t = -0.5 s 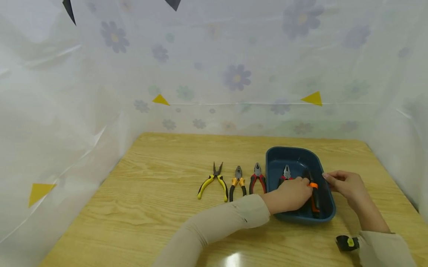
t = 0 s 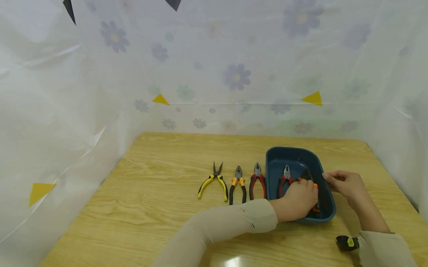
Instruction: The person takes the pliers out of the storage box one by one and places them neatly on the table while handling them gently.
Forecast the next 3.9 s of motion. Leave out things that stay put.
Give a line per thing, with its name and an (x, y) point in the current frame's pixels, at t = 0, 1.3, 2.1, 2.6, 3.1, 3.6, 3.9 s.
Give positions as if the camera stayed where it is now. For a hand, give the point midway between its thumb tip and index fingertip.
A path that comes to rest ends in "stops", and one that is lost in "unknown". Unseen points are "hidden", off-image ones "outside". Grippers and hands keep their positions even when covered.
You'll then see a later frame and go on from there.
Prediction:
black and orange long-nose pliers: (304, 182) (303, 183) (297, 183) (296, 181) (296, 175) (280, 169) (272, 166)
bright orange-handled pliers: (315, 190) (311, 190) (304, 192) stops
left hand: (312, 197) (304, 197) (297, 194) (296, 195) (292, 192) (279, 187) (274, 182)

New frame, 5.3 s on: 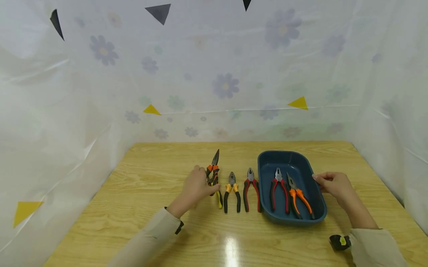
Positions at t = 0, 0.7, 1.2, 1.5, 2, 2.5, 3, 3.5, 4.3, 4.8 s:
black and orange long-nose pliers: (213, 171) (194, 172) (186, 176) (186, 178) (186, 182) stops
left hand: (215, 183) (197, 183) (190, 186) (189, 191) (190, 195) (190, 195) (190, 197) (190, 190) stops

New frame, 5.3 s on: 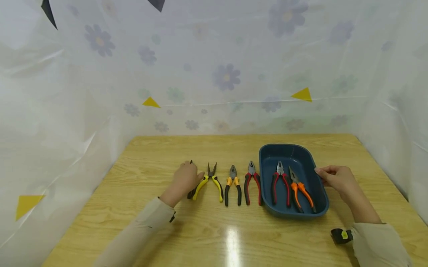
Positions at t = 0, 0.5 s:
left hand: (201, 177) (226, 170)

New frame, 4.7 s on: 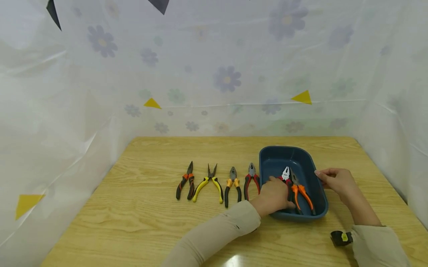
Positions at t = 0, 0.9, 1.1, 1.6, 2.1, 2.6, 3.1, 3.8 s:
red and black combination pliers: (283, 182) (285, 183) (285, 183) (288, 180) (289, 177) (288, 172) (267, 164) (233, 157)
left hand: (290, 202) (291, 205) (292, 203) (293, 194) (292, 190) (289, 186) (269, 177) (236, 169)

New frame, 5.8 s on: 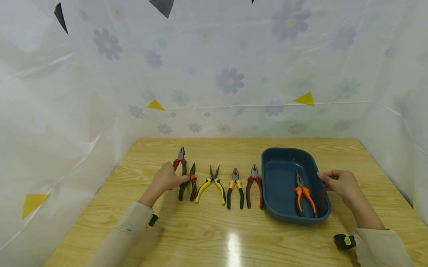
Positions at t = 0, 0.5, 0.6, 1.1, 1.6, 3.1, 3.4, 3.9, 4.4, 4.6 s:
red and black combination pliers: (180, 162) (173, 166) (173, 167) (173, 171) (174, 174) stops
left hand: (182, 173) (177, 182) (177, 183) (177, 186) (177, 188) (176, 189) (175, 189) (181, 177) (225, 169) (242, 170)

